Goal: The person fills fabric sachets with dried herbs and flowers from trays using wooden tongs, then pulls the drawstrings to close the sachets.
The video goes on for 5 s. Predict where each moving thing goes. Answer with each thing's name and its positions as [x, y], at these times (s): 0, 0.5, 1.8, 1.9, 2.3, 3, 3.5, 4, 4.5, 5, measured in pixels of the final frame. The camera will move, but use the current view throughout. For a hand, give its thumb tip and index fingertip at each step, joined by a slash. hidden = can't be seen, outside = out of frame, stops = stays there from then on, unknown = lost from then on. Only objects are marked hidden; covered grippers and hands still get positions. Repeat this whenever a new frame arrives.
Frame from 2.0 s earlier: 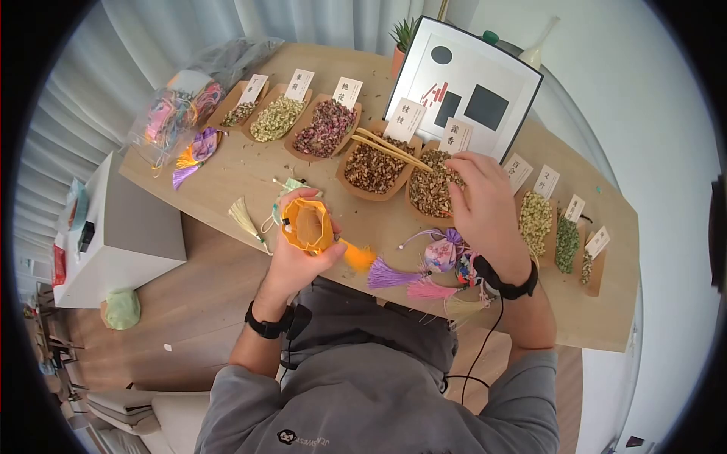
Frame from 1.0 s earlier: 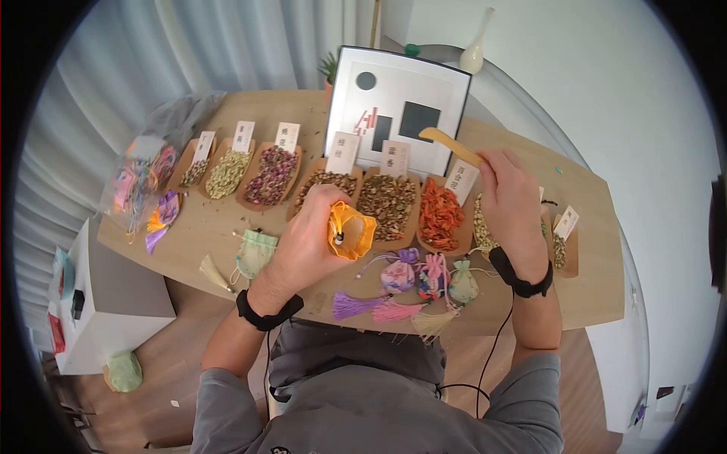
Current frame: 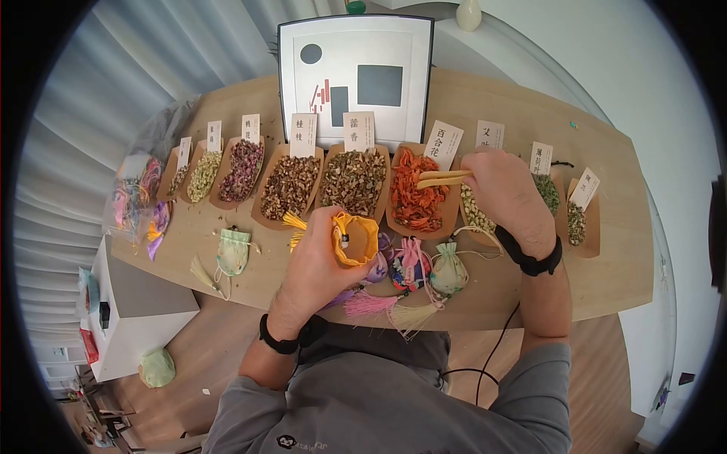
yellow fabric sachet: [354, 241] [355, 230] [362, 216] [362, 216] [360, 217] [372, 212] [372, 211] [363, 215] stops
wooden tongs: [444, 178] [438, 177] [434, 175] [432, 177] [432, 185] [445, 174] [394, 216] [449, 206] [434, 195] [436, 191]
left hand: [371, 259]/[342, 211] [376, 254]/[347, 208] [378, 235]/[349, 195] [378, 235]/[349, 194] [376, 236]/[347, 195] [382, 233]/[356, 195] [386, 229]/[360, 193] [377, 234]/[351, 196] stops
right hand: [468, 180]/[473, 177] [469, 179]/[470, 180] [462, 181]/[470, 183] [468, 186]/[467, 184] [458, 190]/[464, 191] [482, 181]/[489, 184] [432, 221]/[437, 217] [484, 195]/[486, 196] [470, 189]/[463, 187] [475, 187]/[471, 188]

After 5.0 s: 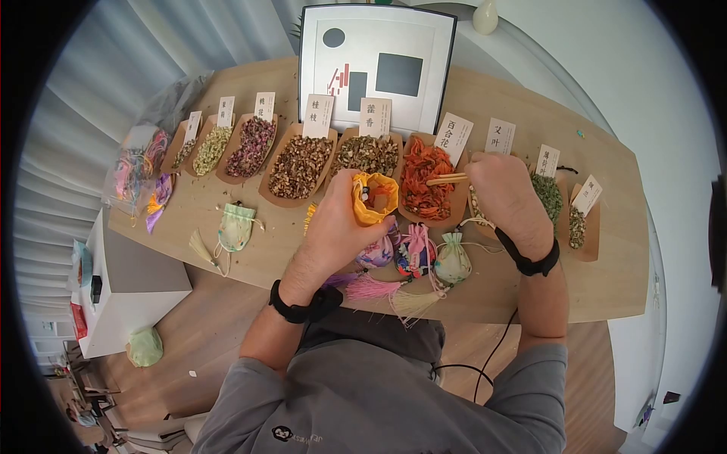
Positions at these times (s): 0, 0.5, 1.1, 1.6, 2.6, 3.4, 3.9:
yellow fabric sachet: [375, 197] [384, 199] [384, 203] [384, 206] [386, 197] [390, 199] [392, 193]
wooden tongs: [449, 178] [446, 180] [482, 160] [457, 176] [472, 163] [422, 200] [471, 190]
left hand: [386, 218]/[361, 178] [393, 219]/[369, 177] [393, 223]/[371, 180] [394, 225]/[372, 183] [394, 219]/[370, 177] [406, 220]/[380, 177] [404, 216]/[378, 174]
right hand: [485, 180]/[480, 181] [496, 189]/[492, 181] [512, 176]/[511, 172] [486, 187]/[491, 189] [501, 173]/[506, 178] [455, 217]/[451, 205] [509, 214]/[512, 211]

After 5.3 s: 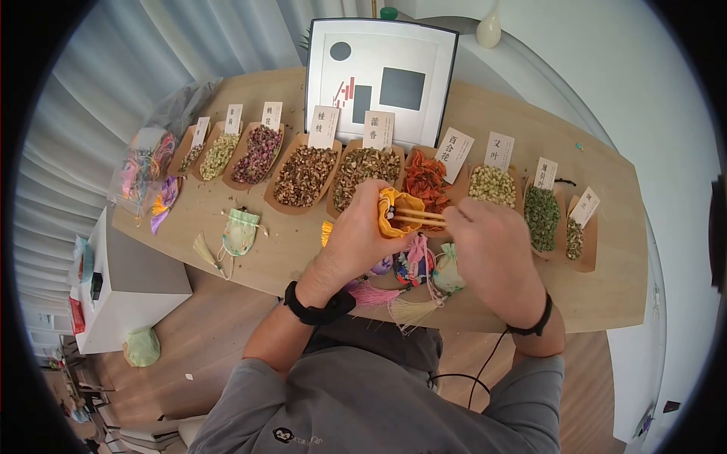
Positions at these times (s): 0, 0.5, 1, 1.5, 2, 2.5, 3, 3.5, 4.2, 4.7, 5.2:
yellow fabric sachet: [399, 213] [388, 211] [385, 209] [387, 206] [383, 213] [289, 139] [372, 74] [391, 97] [389, 122] [395, 93] [363, 89]
wooden tongs: [421, 217] [456, 197] [436, 196] [461, 183] [418, 212] [428, 182] [440, 206] [444, 207] [451, 209] stops
left hand: [407, 232]/[386, 186] [399, 230]/[374, 185] [393, 227]/[370, 187] [396, 224]/[370, 183] [395, 234]/[372, 190] [324, 165]/[284, 110] [375, 102]/[345, 56] [404, 126]/[370, 64] [383, 93]/[385, 87] [320, 76]/[330, 68] [295, 61]/[307, 55]
right hand: [462, 230]/[461, 222] [491, 203]/[493, 202] [466, 205]/[464, 203] [498, 200]/[498, 200] [458, 232]/[456, 215] [458, 200]/[456, 185] [462, 212]/[456, 194] [362, 122]/[388, 88] [412, 109]/[423, 105] [457, 108]/[452, 102] [455, 103]/[454, 85]

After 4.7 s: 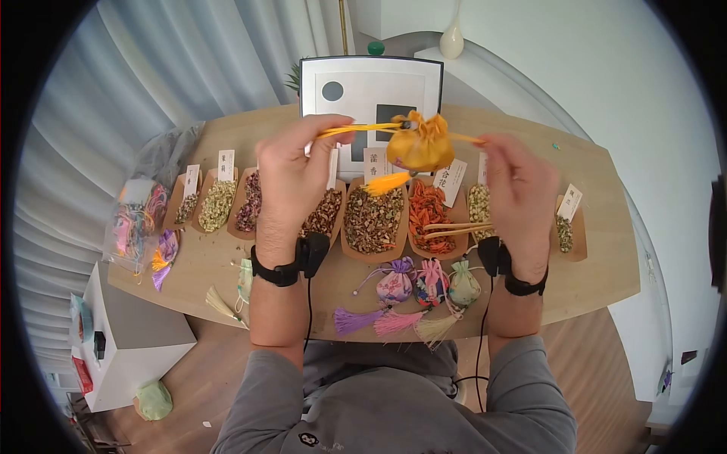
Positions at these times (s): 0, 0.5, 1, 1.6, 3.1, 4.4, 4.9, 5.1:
yellow fabric sachet: [419, 145] [394, 145] [394, 188] [350, 297] [351, 279] stops
light green fabric sachet: [245, 280] [245, 280] [245, 280] [245, 280] [238, 285] [312, 325] [322, 331] [323, 306]
left hand: [339, 129]/[347, 119] [324, 119]/[332, 110] [421, 187]/[367, 117] [332, 331]/[334, 318] [219, 294]/[204, 262] [289, 336]/[299, 336] [286, 334]/[306, 330] [314, 344]/[286, 267]
right hand: [471, 154]/[465, 147] [466, 147]/[464, 130] [397, 205]/[404, 170] [350, 298]/[357, 285] [362, 272]/[350, 243] [357, 340]/[338, 330] [353, 343]/[347, 332] [354, 332]/[351, 325]

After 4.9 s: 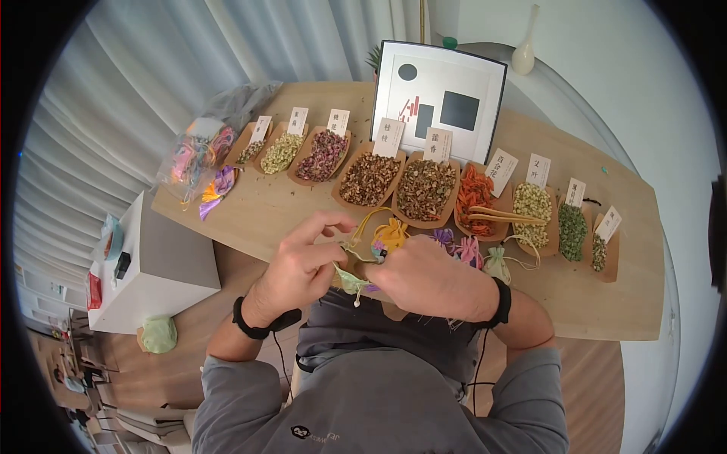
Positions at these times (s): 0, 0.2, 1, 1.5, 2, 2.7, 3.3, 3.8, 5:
wooden tongs: [505, 217] [505, 217] [505, 217] [505, 217] [488, 215] [607, 252] [589, 236] [580, 241] [609, 232]
light green fabric sachet: [356, 268] [363, 243] [352, 249] [345, 243] [385, 252] [563, 272] [568, 288] [569, 286] [577, 235]
left hand: [322, 260]/[343, 258] [348, 265]/[343, 190] [365, 280]/[375, 239] [356, 268]/[361, 220] [388, 283]/[415, 236] [552, 301]/[558, 266] [553, 301]/[562, 271] [555, 299]/[566, 270] [570, 255]/[569, 222]
right hand: [381, 286]/[379, 274] [386, 273]/[385, 264] [403, 271]/[390, 250] [478, 187]/[477, 172] [505, 221]/[506, 213] [612, 272]/[615, 263] [602, 248]/[600, 249] [593, 251]/[593, 250] [628, 254]/[628, 245]

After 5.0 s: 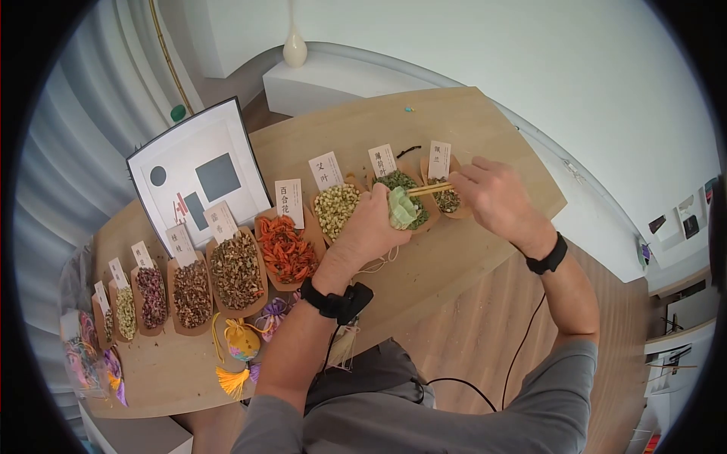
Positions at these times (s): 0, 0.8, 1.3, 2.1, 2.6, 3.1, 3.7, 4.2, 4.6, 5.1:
wooden tongs: [431, 188] [417, 212] [414, 205] [435, 180] [416, 203] [433, 214] [416, 204] [420, 201] [439, 182] [421, 210]
light green fabric sachet: [401, 209] [434, 261] [432, 261] [403, 211] [405, 206] [435, 261] [433, 262] [430, 243] [410, 215] [410, 210]
left hand: [406, 233]/[386, 202] [421, 289]/[415, 247] [419, 287]/[413, 246] [405, 237]/[383, 205] [411, 230]/[389, 196] [421, 280]/[418, 245] [417, 284]/[414, 247] [420, 270]/[411, 232] [412, 241]/[392, 209] [415, 234]/[394, 201]
right hand: [468, 193]/[462, 185] [443, 215]/[437, 207] [442, 211]/[438, 206] [469, 187]/[467, 183] [447, 207]/[430, 188] [461, 211]/[451, 201] [442, 207]/[435, 201] [449, 206]/[444, 202] [475, 189]/[466, 179] [453, 212]/[437, 195]

